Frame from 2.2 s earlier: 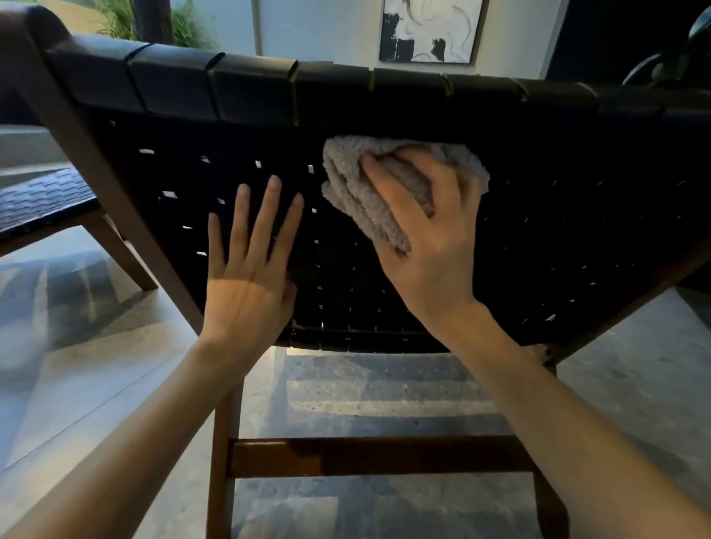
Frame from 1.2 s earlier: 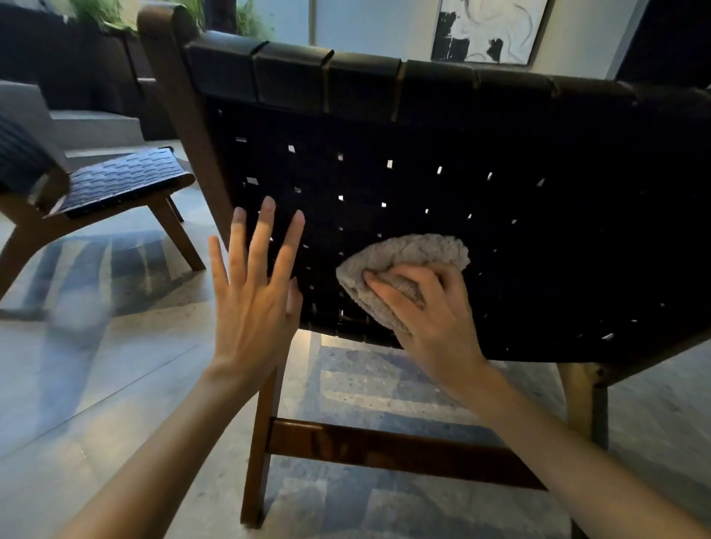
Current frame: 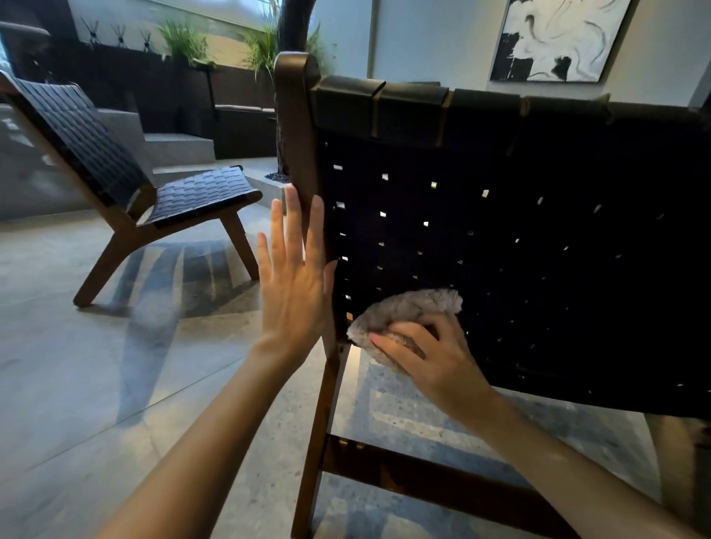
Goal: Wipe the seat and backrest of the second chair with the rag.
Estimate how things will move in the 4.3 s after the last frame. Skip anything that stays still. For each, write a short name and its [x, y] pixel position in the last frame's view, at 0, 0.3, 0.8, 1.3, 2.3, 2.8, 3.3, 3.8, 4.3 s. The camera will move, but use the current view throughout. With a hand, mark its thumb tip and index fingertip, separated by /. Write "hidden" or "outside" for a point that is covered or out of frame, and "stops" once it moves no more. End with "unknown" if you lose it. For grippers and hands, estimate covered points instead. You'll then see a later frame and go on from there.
gray fluffy rag: [402, 317] [385, 176] [385, 248] [389, 327] [543, 370] [684, 401] outside outside outside
left hand: [339, 255]/[307, 196] [317, 247]/[297, 193] [320, 274]/[303, 221] [317, 323]/[314, 270] [450, 394]/[483, 353] [575, 425]/[586, 366] [605, 441]/[612, 383] [607, 435]/[610, 382] [605, 416]/[606, 372]
right hand: [396, 341]/[380, 321] [367, 198]/[357, 165] [368, 269]/[353, 248] [349, 349]/[340, 333] [518, 391]/[498, 359] [649, 415]/[623, 379] outside/[700, 386] outside outside

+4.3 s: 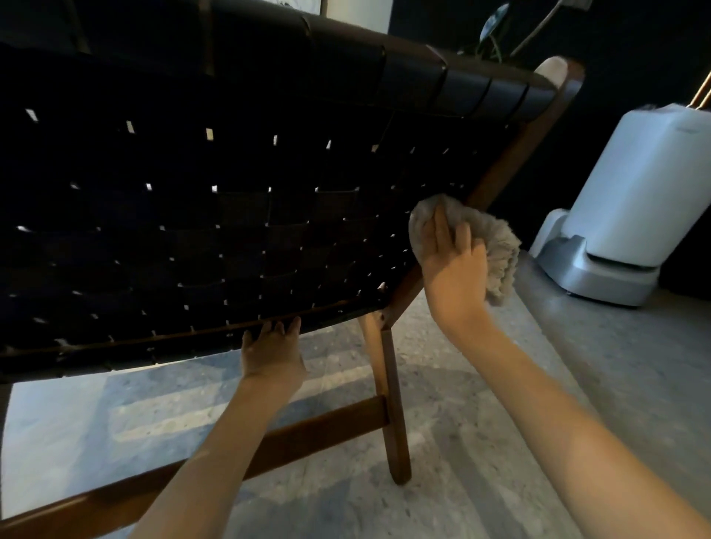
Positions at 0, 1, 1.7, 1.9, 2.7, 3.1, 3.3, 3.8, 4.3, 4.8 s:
gray fluffy rag: [467, 242] [307, 343] [272, 367] [290, 365] [385, 338] [382, 335] [382, 336] [378, 405] [160, 437] outside
left hand: [297, 344]/[297, 304] [211, 363]/[221, 320] [183, 390]/[179, 332] [180, 388]/[187, 338] [304, 414]/[307, 386] [292, 434]/[301, 402] [287, 432]/[298, 401] [284, 431]/[293, 400] [101, 511]/[99, 478] outside
right hand: [439, 246]/[435, 203] [285, 348]/[287, 309] [264, 376]/[250, 332] [298, 383]/[273, 345] [380, 364]/[362, 342] [363, 339]/[354, 315] [358, 344]/[356, 323] [360, 390]/[363, 387] [168, 449]/[146, 420] outside

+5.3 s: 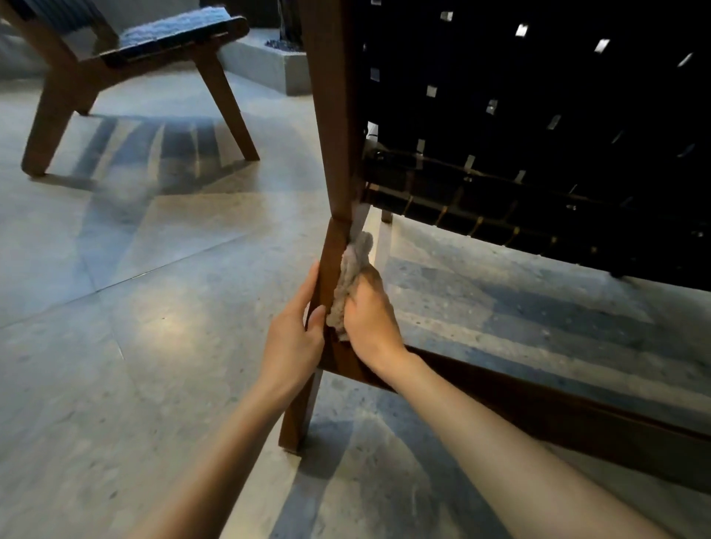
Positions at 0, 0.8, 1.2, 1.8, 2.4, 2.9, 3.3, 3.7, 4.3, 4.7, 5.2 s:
gray fluffy rag: [351, 280] [408, 220] [446, 238] [590, 278] outside [571, 418] [487, 406] [472, 294] [418, 373] [427, 372] [656, 441]
left hand: [324, 301]/[317, 254] [367, 336]/[370, 287] [403, 340]/[407, 292] [550, 367]/[556, 325] [617, 379]/[621, 335] [560, 367]/[555, 344] [460, 332]/[467, 333] [398, 258]/[404, 239] [395, 383]/[392, 324] [404, 400]/[394, 334] [614, 457]/[617, 390]
right hand: [340, 269]/[339, 251] [391, 236]/[375, 212] [437, 263]/[411, 235] unknown

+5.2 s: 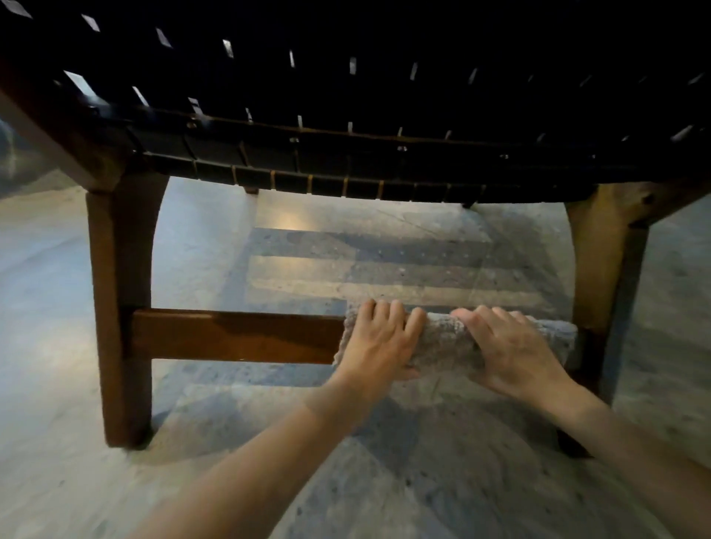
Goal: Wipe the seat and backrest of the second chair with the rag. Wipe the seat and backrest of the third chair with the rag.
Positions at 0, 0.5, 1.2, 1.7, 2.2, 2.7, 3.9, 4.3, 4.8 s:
gray fluffy rag: [450, 339] [424, 337] outside outside hidden hidden outside outside outside
left hand: [420, 362]/[417, 305] [363, 338]/[390, 293] outside unknown
right hand: [463, 379]/[459, 315] [429, 383]/[427, 308] outside outside unknown

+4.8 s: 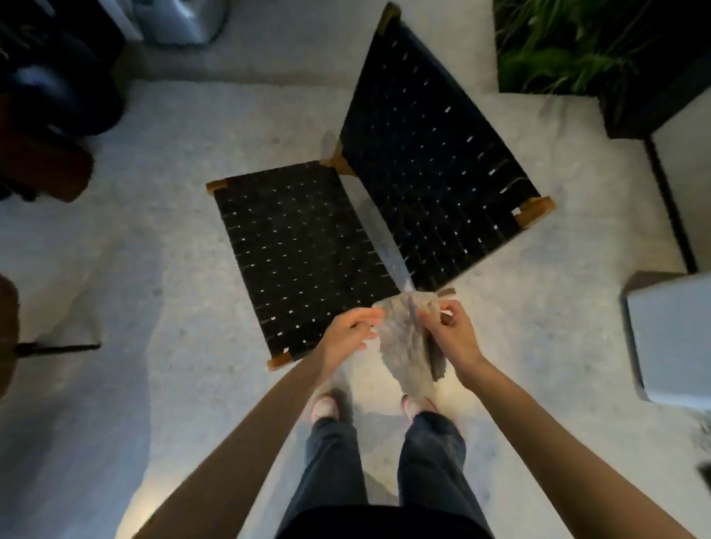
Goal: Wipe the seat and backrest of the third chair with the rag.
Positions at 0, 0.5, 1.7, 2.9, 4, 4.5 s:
gray fluffy rag: [409, 337] [471, 320] [475, 266] [427, 302] [406, 324] [404, 332]
left hand: [368, 321]/[383, 314] [409, 288]/[417, 276] [442, 276]/[448, 267] [398, 283]/[412, 272] [416, 298]/[415, 291] [397, 324]/[396, 318]
right hand: [414, 306]/[426, 306] [485, 306]/[492, 312] [477, 263]/[500, 253] [414, 309]/[415, 294] [417, 316]/[416, 313] [428, 319]/[425, 316]

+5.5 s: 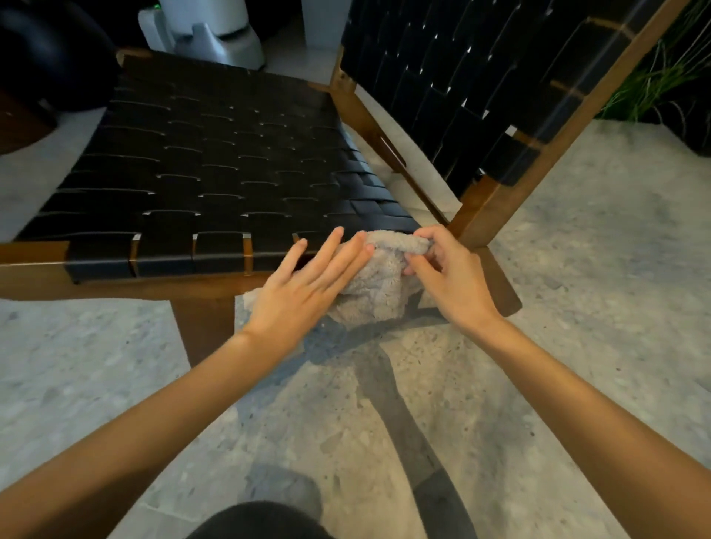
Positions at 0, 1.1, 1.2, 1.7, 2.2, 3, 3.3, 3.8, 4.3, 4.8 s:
gray fluffy rag: [361, 283] [140, 290] [186, 286] [391, 276] [337, 302] [219, 348] [219, 350] [206, 330] [220, 354] [219, 404]
left hand: [319, 285]/[368, 248] [111, 283]/[82, 219] [159, 283]/[147, 223] [373, 273]/[400, 230] [275, 322]/[317, 273] [166, 338]/[146, 300] [167, 341]/[170, 338] [186, 297]/[190, 320] [198, 339]/[183, 315] [210, 383]/[204, 371]
right hand: [405, 253]/[406, 243] [171, 242]/[161, 229] [225, 240]/[214, 230] [430, 245]/[430, 236] [368, 289]/[360, 270] [240, 313]/[250, 296] [240, 314]/[245, 297] [220, 307]/[212, 315] [226, 345]/[232, 316] [228, 392]/[220, 376]

